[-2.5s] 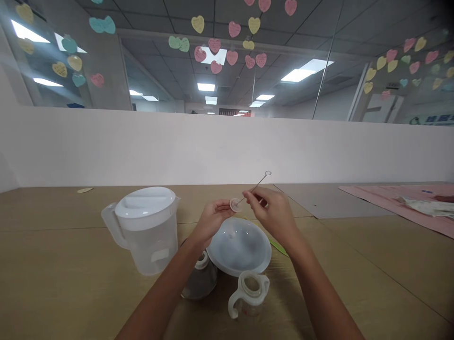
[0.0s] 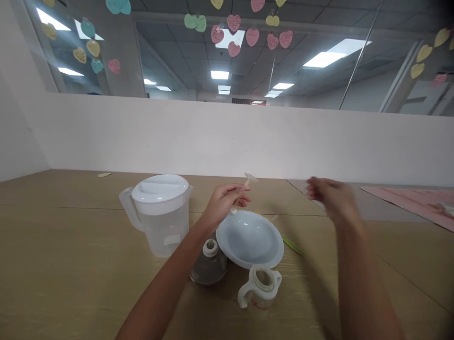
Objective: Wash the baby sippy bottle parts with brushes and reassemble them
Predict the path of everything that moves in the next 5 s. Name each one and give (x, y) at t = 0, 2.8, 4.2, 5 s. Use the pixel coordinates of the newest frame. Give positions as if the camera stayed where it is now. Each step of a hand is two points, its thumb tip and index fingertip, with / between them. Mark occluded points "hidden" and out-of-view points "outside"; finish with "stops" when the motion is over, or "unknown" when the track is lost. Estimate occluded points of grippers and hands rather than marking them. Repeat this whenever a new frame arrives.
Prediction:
clear silicone nipple with straw: (248, 182) (274, 223) (264, 254) (272, 279)
white screw collar ring: (210, 248) (210, 245) (220, 211) (278, 212)
left hand: (247, 188)/(250, 191) (207, 242)/(210, 242) (214, 201)/(218, 203) (246, 220)/(261, 221)

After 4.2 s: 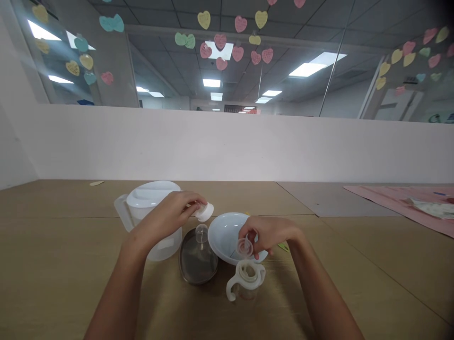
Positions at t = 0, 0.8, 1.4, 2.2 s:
clear silicone nipple with straw: (245, 248) (251, 269) stops
white screw collar ring: (204, 212) (244, 218) (273, 245) (248, 270)
left hand: (201, 204)/(206, 206) (224, 217)/(237, 218) (245, 248)/(255, 231) (243, 285)/(238, 249)
right hand: (257, 253)/(245, 256) (229, 222)/(224, 211) (259, 246)/(276, 223) (243, 272)/(248, 252)

